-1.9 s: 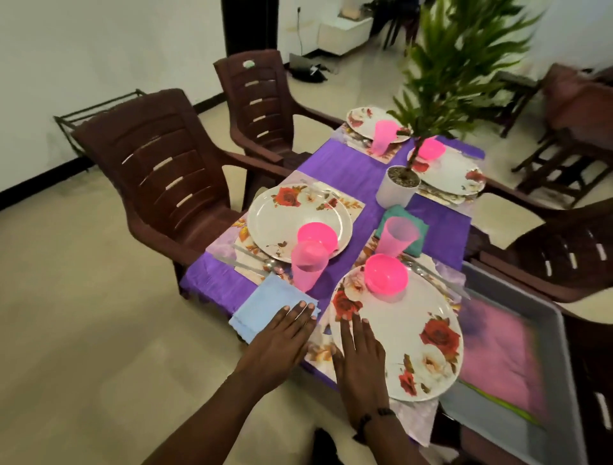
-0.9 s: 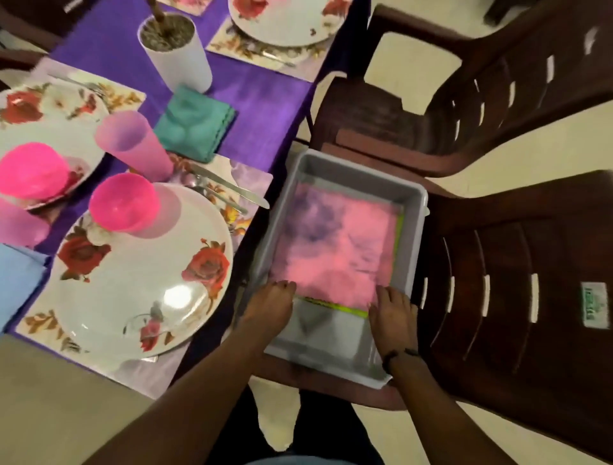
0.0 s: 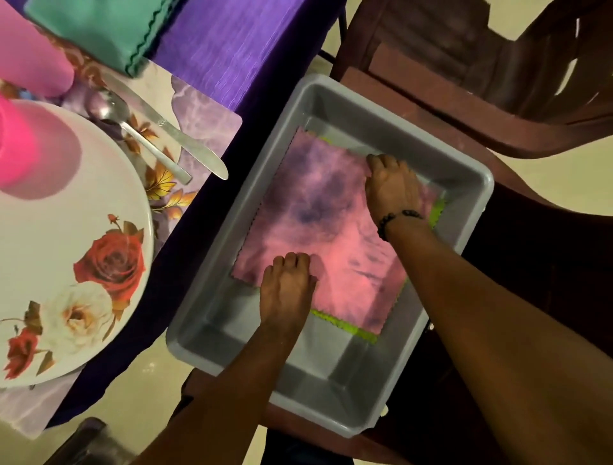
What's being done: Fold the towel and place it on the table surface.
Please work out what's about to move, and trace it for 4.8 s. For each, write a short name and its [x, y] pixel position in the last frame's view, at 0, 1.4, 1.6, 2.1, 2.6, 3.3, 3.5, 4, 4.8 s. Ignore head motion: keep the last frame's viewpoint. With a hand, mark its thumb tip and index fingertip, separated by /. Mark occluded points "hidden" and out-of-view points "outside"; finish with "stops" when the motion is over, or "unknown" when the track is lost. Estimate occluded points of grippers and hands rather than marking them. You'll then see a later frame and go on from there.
pink towel with dark stains: [328, 230] [323, 230] [331, 249] [346, 278] hidden hidden outside hidden hidden
left hand: [309, 288]/[298, 271] [316, 269]/[302, 259] [356, 243]/[317, 225] [305, 267]/[310, 273] outside unknown
right hand: [379, 176]/[376, 153] [375, 171]/[373, 166] [368, 177]/[357, 170] [383, 216]/[353, 190] unknown

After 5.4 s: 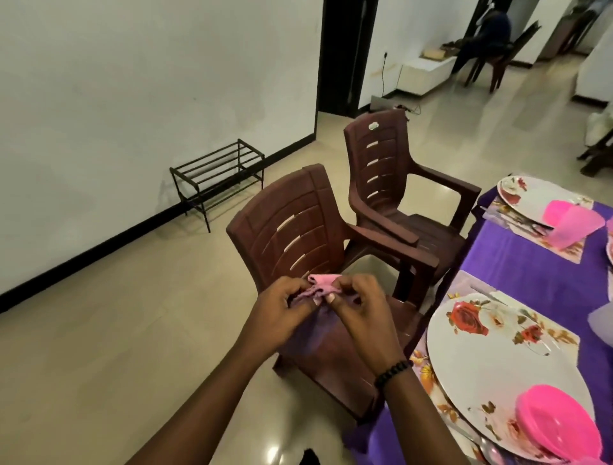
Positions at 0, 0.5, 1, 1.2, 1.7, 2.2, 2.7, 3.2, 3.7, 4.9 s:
pink towel with dark stains: [320, 305] [305, 276] [242, 215] [223, 181] [229, 128] [301, 115] [340, 119] [395, 155] [496, 225] [537, 248]
left hand: [316, 298]/[318, 288] [311, 228]/[317, 239] [251, 176]/[256, 181] [224, 142]/[230, 145] [229, 100]/[232, 106] [302, 90]/[303, 101] [343, 95]/[345, 103] [399, 133]/[401, 138] [490, 196]/[491, 202] [505, 228]/[527, 232]
right hand: [331, 296]/[332, 287] [319, 245]/[316, 238] [254, 175]/[262, 178] [248, 157]/[235, 168] [230, 118]/[228, 131] [305, 100]/[307, 107] [338, 95]/[345, 108] [384, 133]/[395, 139] [489, 202]/[501, 213] [503, 233]/[529, 237]

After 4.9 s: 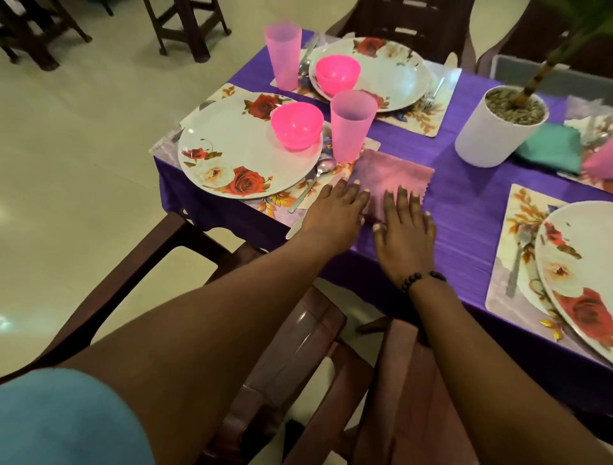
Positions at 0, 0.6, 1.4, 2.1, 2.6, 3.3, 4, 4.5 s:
left hand: [361, 215]/[365, 186] outside/[309, 400] unknown
right hand: [381, 222]/[393, 189] outside/[406, 448] unknown

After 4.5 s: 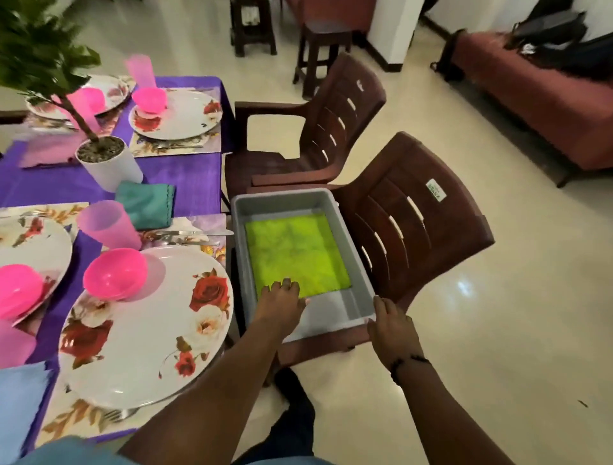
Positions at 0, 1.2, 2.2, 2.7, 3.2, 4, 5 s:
lime green towel: [296, 254] [293, 248] [295, 235] [292, 181] [329, 217] [592, 230] [564, 157]
left hand: [305, 298]/[292, 286] [308, 265]/[287, 268] [267, 260]/[265, 265] [232, 169]/[235, 170] [360, 172]/[348, 168] [579, 213]/[564, 207] [548, 132]/[554, 133]
right hand: [369, 336]/[376, 313] [310, 225]/[300, 223] [307, 198]/[307, 197] [341, 146]/[341, 155] [340, 188]/[340, 175] outside [569, 136]/[573, 131]

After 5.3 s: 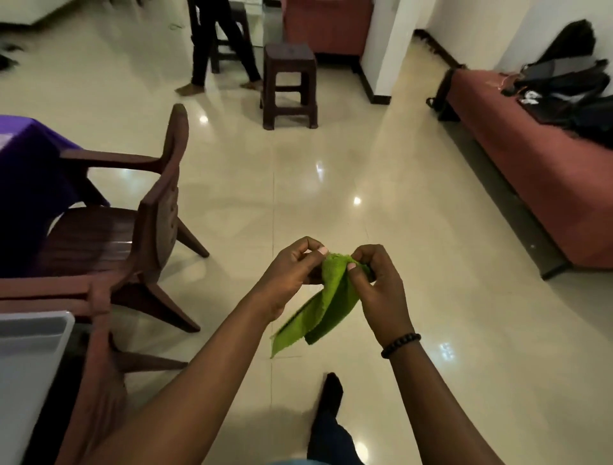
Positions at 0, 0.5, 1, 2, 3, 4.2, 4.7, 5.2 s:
lime green towel: [326, 302] [344, 198] [306, 131] [226, 64] [105, 30] [16, 62] outside outside
left hand: [325, 251]/[326, 258] [330, 162]/[329, 163] [279, 102]/[281, 101] [203, 39]/[202, 34] [73, 1]/outside outside outside outside
right hand: [351, 268]/[351, 264] [341, 162]/[346, 164] [293, 101]/[289, 107] [216, 47]/[220, 48] [113, 5]/[114, 9] outside outside outside

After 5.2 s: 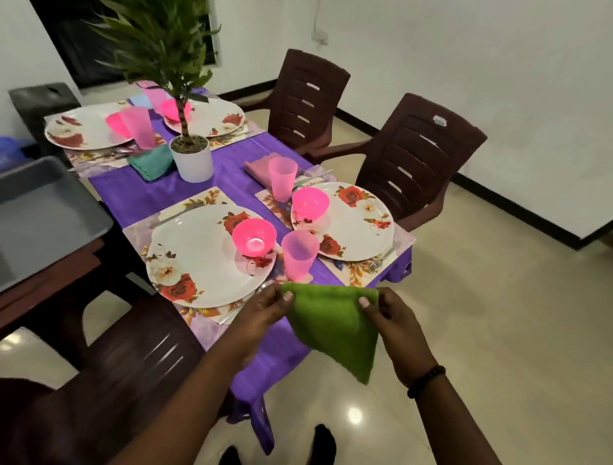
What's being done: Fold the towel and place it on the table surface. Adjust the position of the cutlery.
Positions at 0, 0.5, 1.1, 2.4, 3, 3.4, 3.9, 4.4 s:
lime green towel: [333, 323] [315, 348] [316, 310] [312, 307] [324, 298] stops
left hand: [294, 297]/[302, 293] [301, 316]/[291, 313] [306, 310]/[281, 296] [326, 326]/[306, 310] [282, 370]/[257, 358] [225, 433]/[205, 412] outside/[170, 450] [243, 352]/[232, 316]
right hand: [362, 297]/[361, 298] [326, 336]/[321, 325] [332, 292]/[330, 279] [322, 297]/[319, 282] [304, 335]/[298, 324] [277, 396]/[270, 374] [252, 412]/[254, 386] [260, 339]/[263, 328]

